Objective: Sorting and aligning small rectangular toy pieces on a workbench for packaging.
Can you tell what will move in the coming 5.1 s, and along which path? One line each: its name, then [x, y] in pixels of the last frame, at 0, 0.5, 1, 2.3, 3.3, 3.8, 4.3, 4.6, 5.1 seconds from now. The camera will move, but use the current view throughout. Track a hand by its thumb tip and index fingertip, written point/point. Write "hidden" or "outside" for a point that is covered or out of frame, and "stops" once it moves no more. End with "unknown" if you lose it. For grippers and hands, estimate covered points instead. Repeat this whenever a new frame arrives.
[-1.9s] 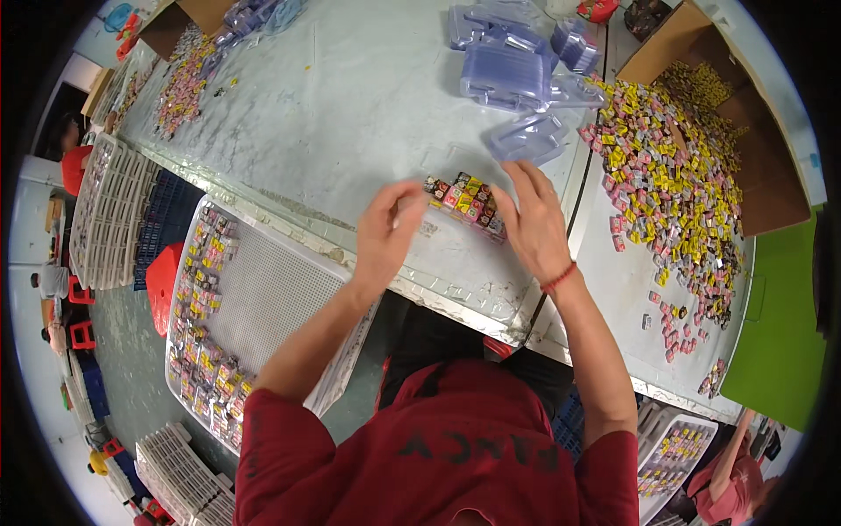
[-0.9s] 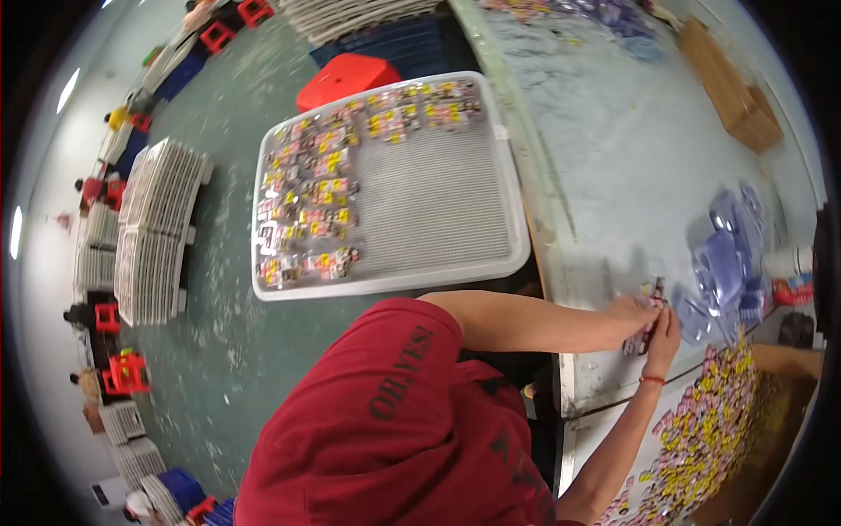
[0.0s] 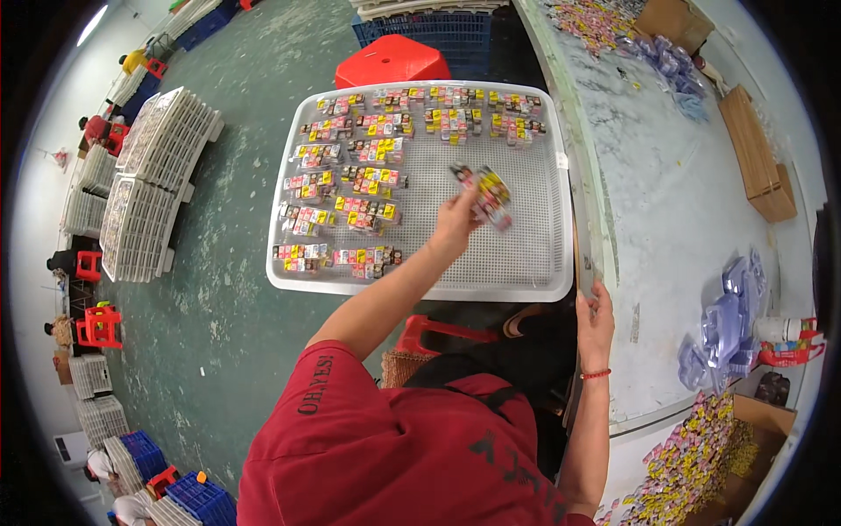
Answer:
filled clear blister pack: [485, 195] [482, 215] [562, 317] [596, 358] [622, 300] [624, 307] [553, 268] [548, 267] [488, 190]
left hand: [476, 187]/[484, 193] [471, 205]/[480, 211] [557, 292]/[550, 284] [570, 240]/[557, 254] [609, 321]/[614, 286] [612, 328]/[613, 300] [556, 272]/[553, 263] [546, 268]/[545, 262] [489, 192]/[493, 193]
right hand: [578, 296]/[595, 282] [565, 303]/[577, 285] [571, 313]/[569, 298] [599, 360]/[599, 344] [631, 306]/[617, 289] [638, 320]/[628, 302] [565, 266]/[561, 254] [556, 264]/[554, 254] [562, 272]/[563, 262]

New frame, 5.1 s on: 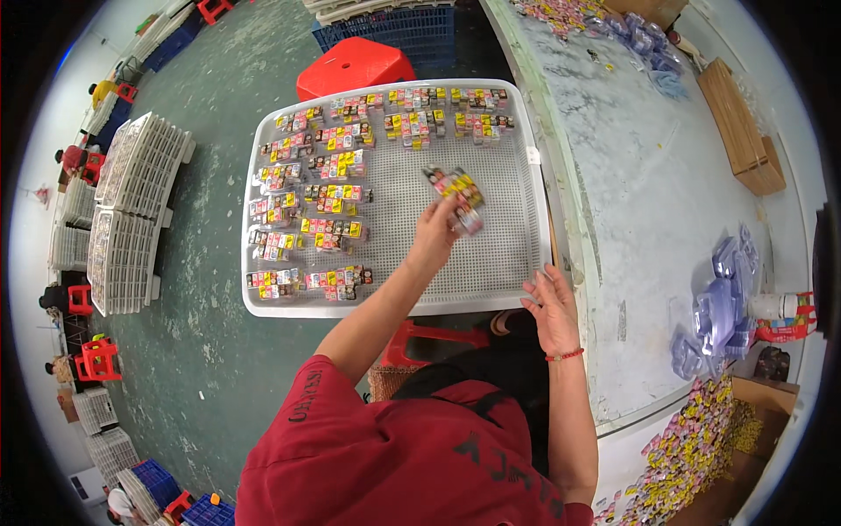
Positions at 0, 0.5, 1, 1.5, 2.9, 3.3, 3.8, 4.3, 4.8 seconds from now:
filled clear blister pack: [456, 197] [440, 199] [421, 186] [433, 177] [431, 170] [431, 170] hidden hidden hidden
clear plastic blister tray: hidden hidden hidden hidden [682, 315] [686, 321] [690, 327] [616, 471] [606, 492]
left hand: [457, 198]/[464, 197] [440, 197]/[436, 194] [424, 189]/[413, 162] [420, 198]/[432, 164] [608, 318]/[629, 304] [648, 360]/[680, 336] [682, 329]/[685, 319] [605, 452]/[622, 446] [612, 466]/[619, 470]
right hand: [540, 276]/[542, 264] [538, 291]/[539, 278] [539, 295]/[540, 282] [542, 302]/[543, 290] [514, 373]/[515, 356] [539, 416]/[541, 401] [549, 445]/[557, 428] [586, 481]/[589, 474] [582, 509]/[588, 510]

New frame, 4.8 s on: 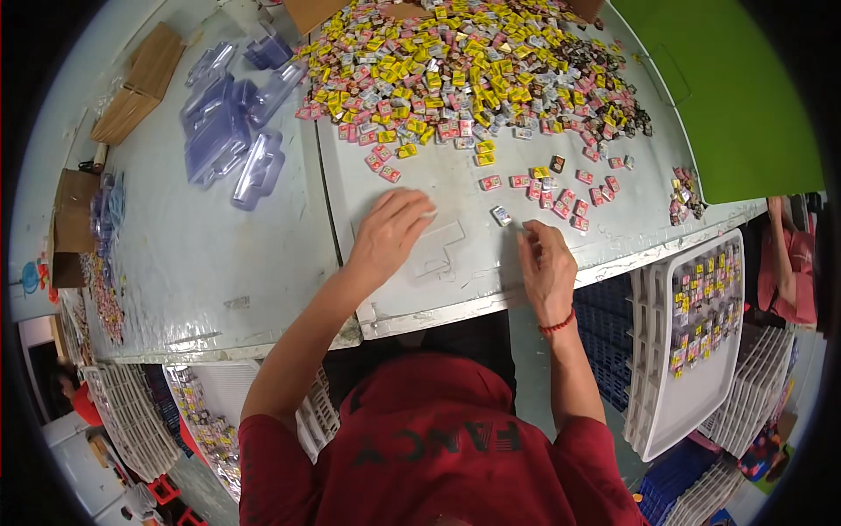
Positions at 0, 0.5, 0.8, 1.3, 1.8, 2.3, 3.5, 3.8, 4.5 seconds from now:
left hand: [427, 225]/[434, 207] [493, 198]/[493, 174] [497, 219]/[499, 186] [505, 216]/[510, 186] [480, 206]/[490, 176] [490, 205]/[503, 175] [503, 215]/[508, 190] [484, 197]/[486, 173] [484, 200]/[487, 174]
right hand: [522, 239]/[528, 224] [510, 215]/[519, 205] [544, 175]/[557, 173] [536, 176]/[543, 164] [536, 185]/[533, 166] [534, 191]/[528, 170] [523, 206]/[521, 178] [532, 196]/[528, 169] [521, 196]/[507, 177]

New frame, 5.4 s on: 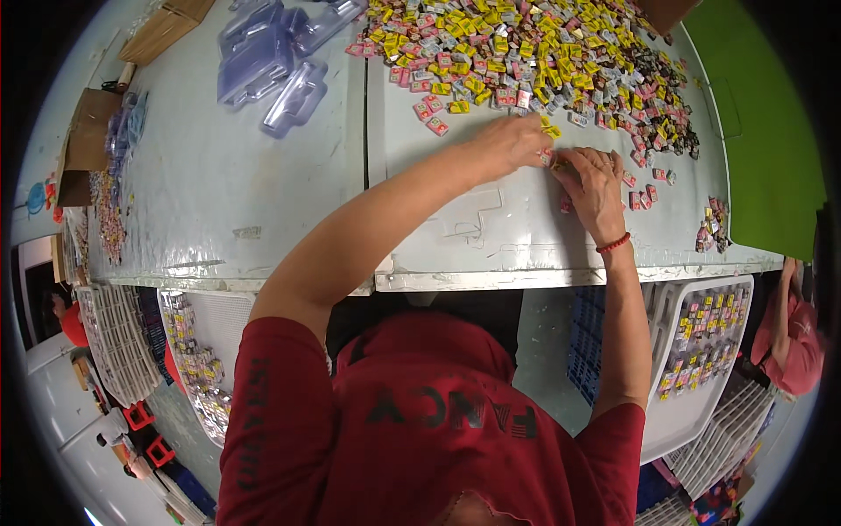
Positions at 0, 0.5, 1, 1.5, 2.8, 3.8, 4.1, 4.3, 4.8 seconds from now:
row of pink, white and yellow toy pieces: [549, 158] [446, 200] [464, 218] [447, 211] hidden hidden hidden hidden hidden
dark brown toy piece: [614, 161] [614, 161] [614, 161] [614, 161] hidden [484, 205] [473, 193] [467, 193] [462, 199]
dark brown toy piece: hidden hidden hidden hidden hidden [502, 197] [505, 194] [480, 193] [474, 194]
left hand: [540, 165]/[548, 148] [438, 213]/[434, 194] [451, 220]/[454, 203] [433, 225]/[440, 197] [593, 161]/[595, 153] [481, 214]/[487, 200] [470, 211]/[473, 200] [466, 210]/[469, 200] [465, 214]/[476, 188]
right hand: [559, 172]/[562, 154] [470, 207]/[463, 186] [468, 226]/[470, 210] [463, 220]/[468, 204] [643, 147]/[647, 147] [506, 205]/[511, 190] [505, 203]/[512, 189] [487, 198]/[494, 188] [508, 210]/[514, 191]

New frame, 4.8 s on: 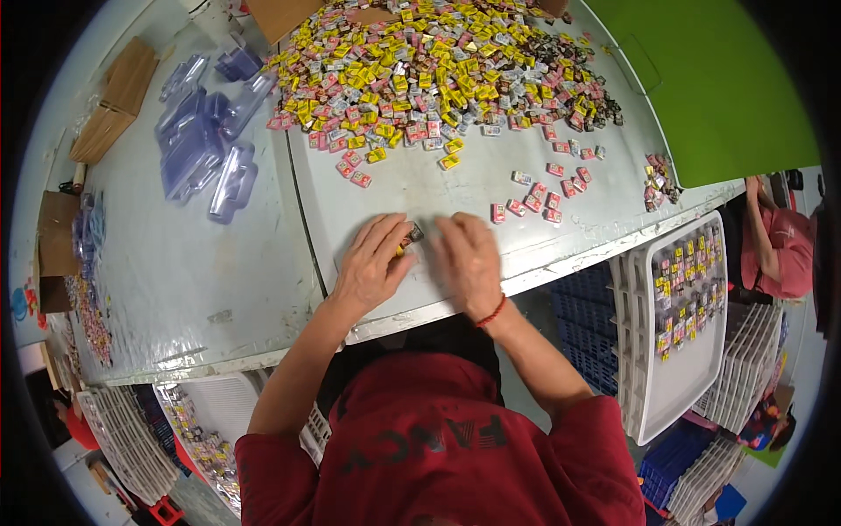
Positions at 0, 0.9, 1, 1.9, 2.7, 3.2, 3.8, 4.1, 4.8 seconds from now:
white toy piece: [522, 178] [421, 226] stops
yellow and pink toy piece pair: hidden hidden hidden hidden hidden hidden [411, 173] [441, 195] [457, 189]
left hand: [408, 252]/[410, 226] [421, 265]/[419, 235] [421, 265]/[418, 236] [420, 268]/[418, 221] [456, 197]/[458, 190] [389, 179]/[386, 169] [411, 183]/[408, 168] [437, 206]/[434, 188] [458, 199]/[461, 183]
right hand: [446, 236]/[445, 218] [428, 231]/[433, 223] [430, 231]/[434, 222] [442, 251]/[446, 224] [476, 200]/[474, 188] [404, 150]/[394, 138] [418, 144]/[410, 128] [488, 192]/[490, 174] [477, 199]/[478, 177]

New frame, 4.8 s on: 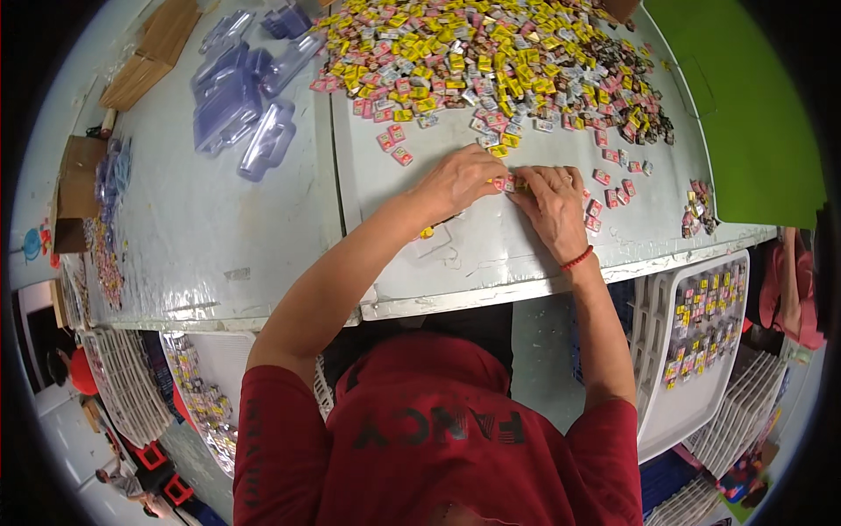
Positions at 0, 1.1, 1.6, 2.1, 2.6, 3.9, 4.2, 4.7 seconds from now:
yellow and pink toy piece pair: [497, 181] [475, 180] [429, 160] [427, 255] hidden [421, 246] stops
white toy piece: hidden hidden hidden [458, 215] hidden [434, 239] stops
left hand: [496, 192]/[502, 176] [476, 187]/[476, 176] [436, 172]/[429, 162] [432, 260]/[427, 248] [433, 258]/[432, 246] [456, 247]/[441, 192] [442, 257]/[444, 199] [443, 257]/[445, 202]
right hand: [516, 195]/[520, 173] [526, 188]/[533, 173] [547, 133]/[547, 129] [464, 217]/[469, 205] [442, 235]/[444, 229] [471, 214]/[464, 195] [466, 226]/[461, 203] [468, 233]/[460, 216]

